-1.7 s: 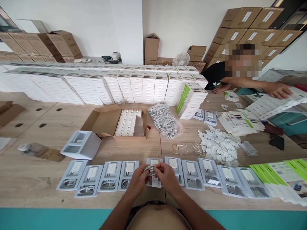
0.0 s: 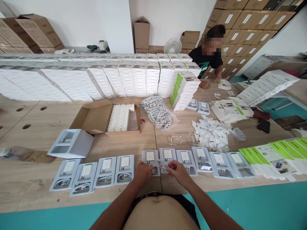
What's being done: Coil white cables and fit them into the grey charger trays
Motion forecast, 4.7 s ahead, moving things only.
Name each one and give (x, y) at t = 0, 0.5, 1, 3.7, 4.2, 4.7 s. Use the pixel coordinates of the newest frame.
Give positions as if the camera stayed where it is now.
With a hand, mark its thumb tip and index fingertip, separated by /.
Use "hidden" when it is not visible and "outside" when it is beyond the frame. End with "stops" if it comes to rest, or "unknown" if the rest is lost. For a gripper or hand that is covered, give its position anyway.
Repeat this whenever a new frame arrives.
coiled white cable: (164, 166) (162, 166) (149, 169) hidden hidden (145, 172)
grey charger tray: (151, 162) (151, 162) (151, 161) hidden hidden (144, 166)
left hand: (152, 170)/(153, 171) (150, 169)/(150, 169) (143, 171)/(145, 171) unknown
right hand: (167, 169)/(169, 168) (166, 170)/(167, 169) (156, 172)/(155, 173) (167, 129)/(168, 130) unknown

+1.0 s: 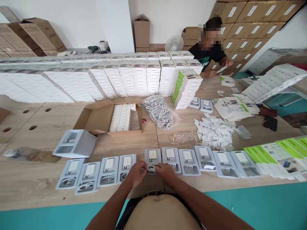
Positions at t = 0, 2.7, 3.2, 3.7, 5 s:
coiled white cable: hidden (170, 132) hidden hidden (148, 146)
grey charger tray: (153, 160) hidden hidden (147, 165) (147, 165)
right hand: (159, 171)/(158, 172) (169, 128)/(170, 129) unknown

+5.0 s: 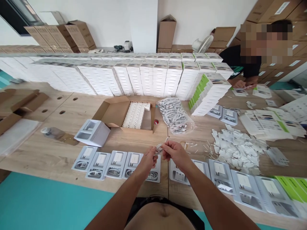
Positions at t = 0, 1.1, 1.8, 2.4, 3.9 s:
right hand: (162, 145)/(163, 150) (164, 142)/(163, 149) (168, 142)/(166, 147) (168, 140)/(166, 144) (162, 147)/(162, 146)

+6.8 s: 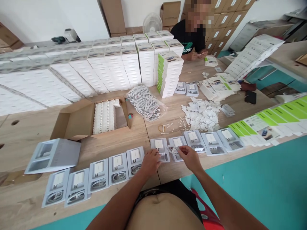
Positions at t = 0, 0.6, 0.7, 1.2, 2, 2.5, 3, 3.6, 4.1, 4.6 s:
coiled white cable: (173, 151) (167, 157) (165, 157) (160, 158) (158, 160) stops
coiled white cable: hidden hidden hidden hidden hidden hidden (156, 111) (169, 149) (212, 148) (197, 149)
left hand: (161, 161)/(161, 157) (160, 156)/(161, 154) (159, 156)/(161, 154) (156, 159)/(158, 159) (150, 167)/(154, 163) unknown
right hand: (178, 151)/(178, 149) (173, 156)/(172, 155) (172, 156)/(171, 155) (164, 157)/(163, 157) (165, 126)/(162, 125) (152, 106)/(154, 108) (155, 107)/(156, 107) (172, 158)/(172, 157) (214, 142)/(211, 144) (200, 143)/(201, 146)

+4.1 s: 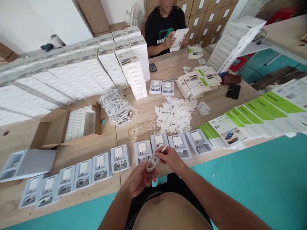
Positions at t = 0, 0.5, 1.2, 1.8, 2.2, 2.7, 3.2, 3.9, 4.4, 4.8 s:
coiled white cable: (154, 160) (139, 162) (132, 160) (128, 162) (132, 162) (133, 163) (155, 173) (147, 160) (143, 163) (137, 167)
grey charger tray: (143, 152) (143, 152) (143, 152) (143, 152) (143, 152) (143, 152) (142, 155) (144, 152) (142, 154) (136, 158)
left hand: (148, 160)/(152, 167) (131, 158)/(131, 169) (129, 157)/(133, 163) (127, 165)/(132, 162) (132, 163)/(136, 165) (133, 165)/(138, 164) (139, 173)/(140, 163) (142, 159)/(144, 158) (140, 166)/(142, 165) (133, 169)/(136, 168)
right hand: (155, 154)/(156, 155) (143, 155)/(145, 157) (136, 156)/(137, 161) (135, 157)/(133, 157) (136, 158)/(137, 160) (137, 161)/(138, 164) (159, 173)/(161, 172) (153, 160)/(152, 160) (147, 161)/(147, 161) (142, 171)/(141, 170)

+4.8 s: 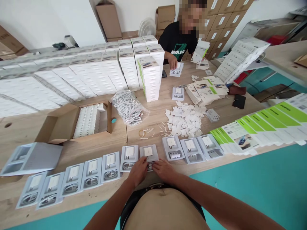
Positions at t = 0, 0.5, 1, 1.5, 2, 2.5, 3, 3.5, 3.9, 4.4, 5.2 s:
coiled white cable: hidden hidden (135, 114) (156, 147) (162, 152) (154, 151) (158, 150) (158, 160) (158, 158) (158, 159) (176, 154)
left hand: (146, 168)/(149, 168) (135, 121)/(137, 115) (136, 117)/(135, 118) (152, 145)/(153, 146) (160, 153)/(161, 162) (151, 149)/(151, 155) (153, 153)/(153, 155) (159, 159)/(160, 164) (156, 160)/(157, 165) (159, 161)/(161, 165) (171, 155)/(173, 153)
right hand: (156, 171)/(154, 170) (162, 159)/(156, 155) (168, 156)/(163, 153) (167, 141)/(163, 143) (164, 144)/(165, 147) (161, 151)/(159, 153) (165, 156)/(161, 152) (165, 154)/(163, 156) (161, 153)/(161, 156) (163, 158)/(164, 157) (181, 152)/(179, 153)

